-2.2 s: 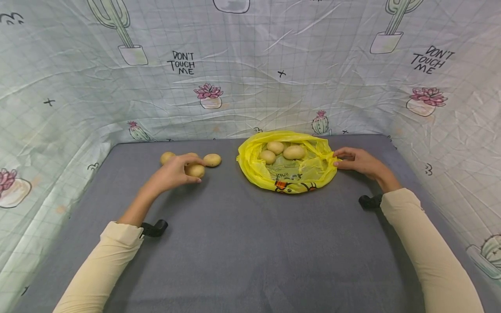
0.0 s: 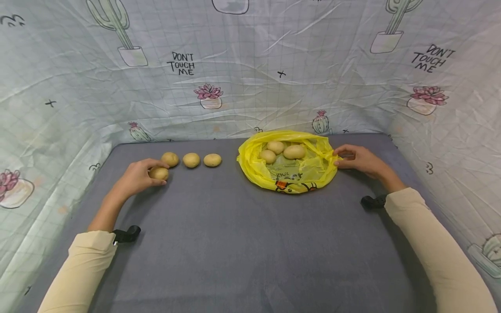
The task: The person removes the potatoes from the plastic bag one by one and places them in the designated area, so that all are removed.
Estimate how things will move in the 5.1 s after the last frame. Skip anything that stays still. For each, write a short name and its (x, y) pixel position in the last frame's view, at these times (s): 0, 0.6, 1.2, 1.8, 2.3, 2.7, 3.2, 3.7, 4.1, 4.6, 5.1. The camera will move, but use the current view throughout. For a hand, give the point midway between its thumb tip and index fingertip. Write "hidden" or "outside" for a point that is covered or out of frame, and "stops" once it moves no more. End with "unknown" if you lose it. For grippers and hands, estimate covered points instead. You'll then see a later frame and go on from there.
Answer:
left hand: (164, 175) (163, 176) (163, 177) (163, 177) (160, 174) (160, 174) (168, 176) (169, 167) (198, 159) (243, 151) (267, 149)

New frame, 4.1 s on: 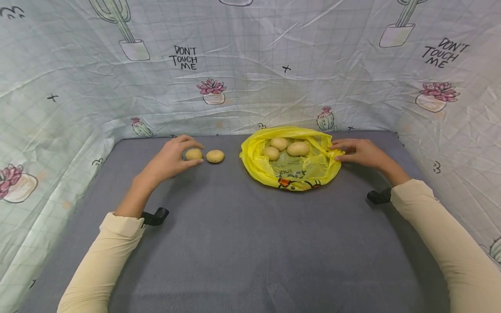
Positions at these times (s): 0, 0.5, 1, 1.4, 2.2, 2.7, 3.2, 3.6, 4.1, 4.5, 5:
left hand: (201, 156) (246, 148) (270, 146) (279, 149) (276, 155) (272, 155) (282, 154) (283, 154) (280, 156) (275, 159) (268, 161)

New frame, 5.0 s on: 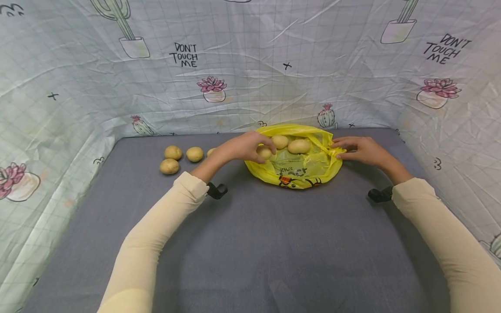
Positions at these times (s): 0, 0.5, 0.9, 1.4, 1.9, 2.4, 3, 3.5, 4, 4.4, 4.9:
small round yellow potato: (264, 153) (253, 155) (245, 156) (231, 158) (218, 162) (207, 164) (201, 162) (196, 163) (194, 164) stops
left hand: (269, 159) (258, 162) (251, 162) (236, 165) (224, 168) (212, 170) (206, 168) (201, 169) (198, 170) stops

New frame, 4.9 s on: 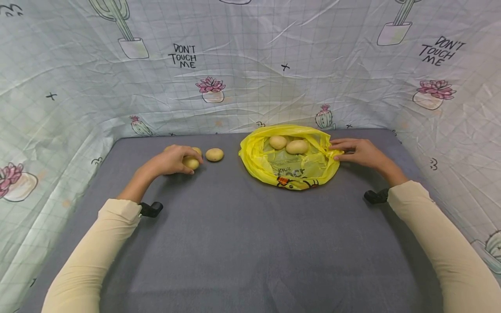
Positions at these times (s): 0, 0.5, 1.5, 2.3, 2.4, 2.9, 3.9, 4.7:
left hand: (195, 168) (194, 167) (191, 168) (194, 170) (194, 167) (211, 159) (270, 150) (299, 149)

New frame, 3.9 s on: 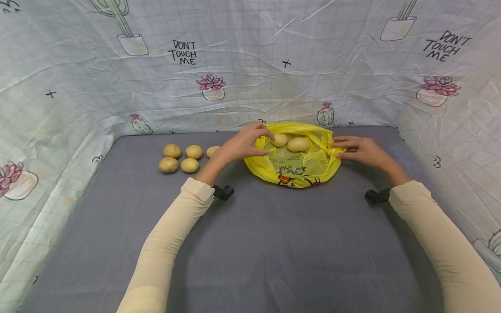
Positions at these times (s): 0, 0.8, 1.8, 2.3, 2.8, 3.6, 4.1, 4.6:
left hand: (270, 148) (300, 147) (307, 149) (307, 149) (309, 147) (312, 147) (303, 152) (295, 155)

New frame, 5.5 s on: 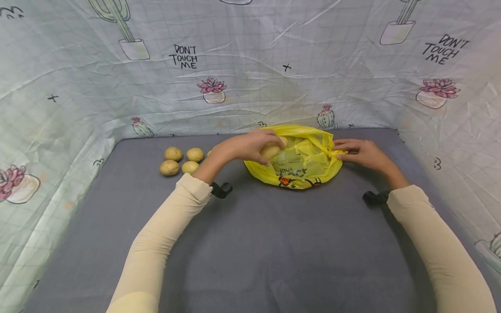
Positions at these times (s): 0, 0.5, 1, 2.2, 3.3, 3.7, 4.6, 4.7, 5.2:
larger oval potato: (270, 150) (258, 151) (253, 153) (234, 157) (221, 159) (219, 160) (217, 164) stops
left hand: (275, 158) (264, 159) (259, 160) (239, 163) (225, 166) (223, 167) (219, 172) stops

